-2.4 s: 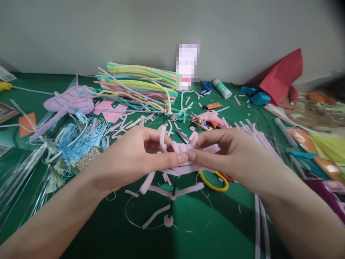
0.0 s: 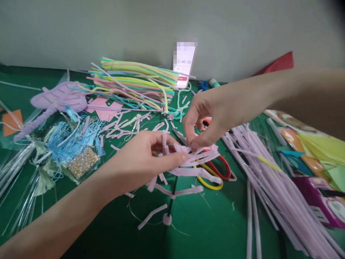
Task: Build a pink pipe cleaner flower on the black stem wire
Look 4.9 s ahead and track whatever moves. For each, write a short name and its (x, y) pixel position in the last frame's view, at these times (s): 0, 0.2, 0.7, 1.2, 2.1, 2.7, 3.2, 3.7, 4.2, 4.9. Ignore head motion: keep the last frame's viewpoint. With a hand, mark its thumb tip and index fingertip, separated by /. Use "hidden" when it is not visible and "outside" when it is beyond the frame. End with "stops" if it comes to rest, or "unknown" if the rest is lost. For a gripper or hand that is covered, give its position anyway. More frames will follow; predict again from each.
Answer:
pink hot glue gun: (204, 123) (204, 123) (204, 123) (205, 116) (221, 101) (212, 111) (206, 117) stops
left hand: (186, 160)/(180, 164) (186, 158)/(179, 163) (188, 157)/(176, 161) (190, 152)/(182, 152) (182, 153)/(176, 155) (183, 152)/(179, 150) (180, 146)/(176, 149) (175, 146)/(172, 154) (180, 148)/(175, 155) (187, 158)/(177, 155)
right hand: (182, 129)/(192, 118) (179, 118)/(192, 117) (206, 108)/(211, 118) (207, 121)/(220, 125) (216, 113)/(222, 114) unknown

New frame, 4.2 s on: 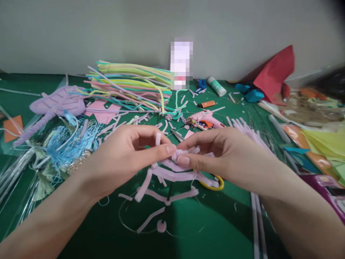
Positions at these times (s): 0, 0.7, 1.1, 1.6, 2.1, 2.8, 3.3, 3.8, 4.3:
pink hot glue gun: (204, 117) (204, 117) (204, 115) (211, 115) (210, 116) (210, 116) (211, 115) (211, 116) (209, 111)
left hand: (176, 149)/(170, 157) (183, 160)/(173, 157) (190, 163)/(178, 160) (188, 159)/(177, 163) (189, 159)/(180, 164) (190, 161)/(181, 165) (191, 160)/(181, 168) stops
right hand: (175, 163)/(175, 163) (207, 118)/(216, 121) (204, 121)/(214, 123) (204, 126)/(213, 124) (206, 127)/(210, 124) (207, 127)/(218, 128) (208, 127)/(219, 128) (208, 128)/(221, 127) (204, 125)/(213, 124)

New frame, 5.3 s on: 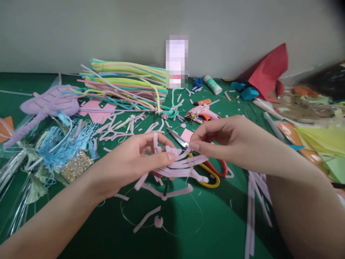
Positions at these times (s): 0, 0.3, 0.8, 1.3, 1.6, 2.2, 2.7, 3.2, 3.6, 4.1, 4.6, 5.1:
pink pipe cleaner flower on black stem wire: (168, 172) (169, 175) (166, 175) (166, 175) (166, 175) (164, 174) (163, 174) (162, 176) (162, 172) stops
left hand: (179, 156)/(174, 152) (181, 155)/(172, 159) (177, 153)/(164, 160) (180, 153)/(172, 160) (182, 154)/(172, 164) (180, 154)/(173, 162) (179, 158)/(174, 165) (178, 175)/(175, 165) (174, 172)/(171, 164) (172, 170)/(165, 170) (172, 170)/(165, 170) (175, 171)/(166, 171)
right hand: (189, 148)/(193, 154) (186, 147)/(190, 153) (187, 144)/(192, 152) (186, 142)/(190, 151) (186, 144)/(189, 152) (177, 146)/(186, 156) (173, 153)/(181, 159) (172, 156)/(179, 160) (170, 153)/(177, 159) (173, 158)/(176, 161) (173, 157)/(175, 160) (197, 121)/(208, 142)

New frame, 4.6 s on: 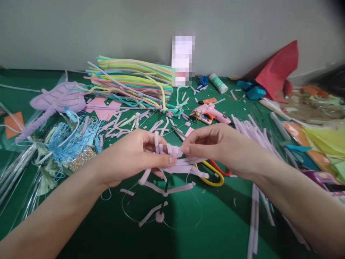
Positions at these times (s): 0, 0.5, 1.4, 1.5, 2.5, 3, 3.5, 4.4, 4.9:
pink pipe cleaner flower on black stem wire: (168, 169) (170, 169) (169, 167) (171, 166) (181, 168) (180, 157) (177, 160) (165, 159) (163, 159)
left hand: (180, 166)/(173, 166) (182, 168)/(174, 167) (182, 165)/(176, 162) (182, 166)/(178, 159) (182, 154)/(180, 149) (184, 149)/(171, 129) (180, 155)/(173, 140) (172, 155)/(163, 151) (170, 155)/(164, 150)
right hand: (180, 154)/(182, 157) (205, 119)/(215, 140) (209, 116)/(216, 140) (191, 139)/(191, 140) (187, 145)/(187, 148) (199, 122)/(194, 118) (194, 155)/(190, 141) (182, 153)/(180, 154) (180, 145)/(183, 153)

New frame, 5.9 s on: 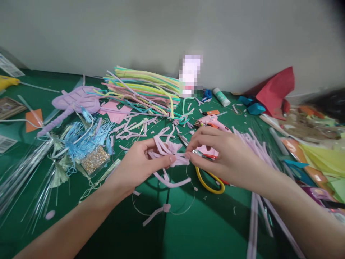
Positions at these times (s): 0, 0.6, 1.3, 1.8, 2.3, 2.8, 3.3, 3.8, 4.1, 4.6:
pink pipe cleaner flower on black stem wire: (171, 161) (171, 155) (173, 155) (172, 153) (172, 153) (174, 159) (177, 161) stops
pink hot glue gun: (210, 121) (210, 121) (210, 121) (210, 121) (210, 121) (210, 121) (210, 121) (209, 121) (218, 112) (213, 111)
left hand: (180, 156)/(173, 153) (176, 146)/(171, 146) (164, 135)/(164, 136) (161, 137)/(159, 139) (161, 141)/(162, 144) (179, 160)/(173, 150) (178, 152)/(175, 153) (178, 154)/(175, 161) (180, 156)/(174, 163) (183, 162)/(176, 167)
right hand: (189, 152)/(189, 156) (185, 146)/(182, 142) (185, 143)/(189, 142) (184, 145)/(191, 143) (181, 149)/(189, 149) (182, 161)/(192, 158) (212, 126)/(211, 125) (207, 125)/(219, 125) (217, 119)/(226, 119) (212, 122)/(226, 123)

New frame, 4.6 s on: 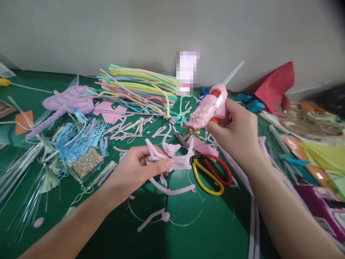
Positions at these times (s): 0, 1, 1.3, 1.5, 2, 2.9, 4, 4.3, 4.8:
pink hot glue gun: (209, 109) (205, 114) (205, 114) (206, 114) (206, 114) (206, 114) (199, 121) stops
left hand: (177, 164)/(170, 169) (176, 162)/(169, 172) (176, 162)/(169, 173) (175, 163)/(169, 172) (175, 164)/(170, 173) (176, 164)/(172, 171) (175, 163)/(167, 153) (178, 164)/(172, 158) (174, 164)/(173, 166)
right hand: (208, 121)/(223, 122) (206, 123)/(212, 124) (207, 124)/(214, 125) (207, 124)/(216, 125) (208, 124)/(217, 125) (207, 123)/(218, 125) (190, 154)/(190, 153) (194, 152)/(192, 157) (195, 149)/(193, 157)

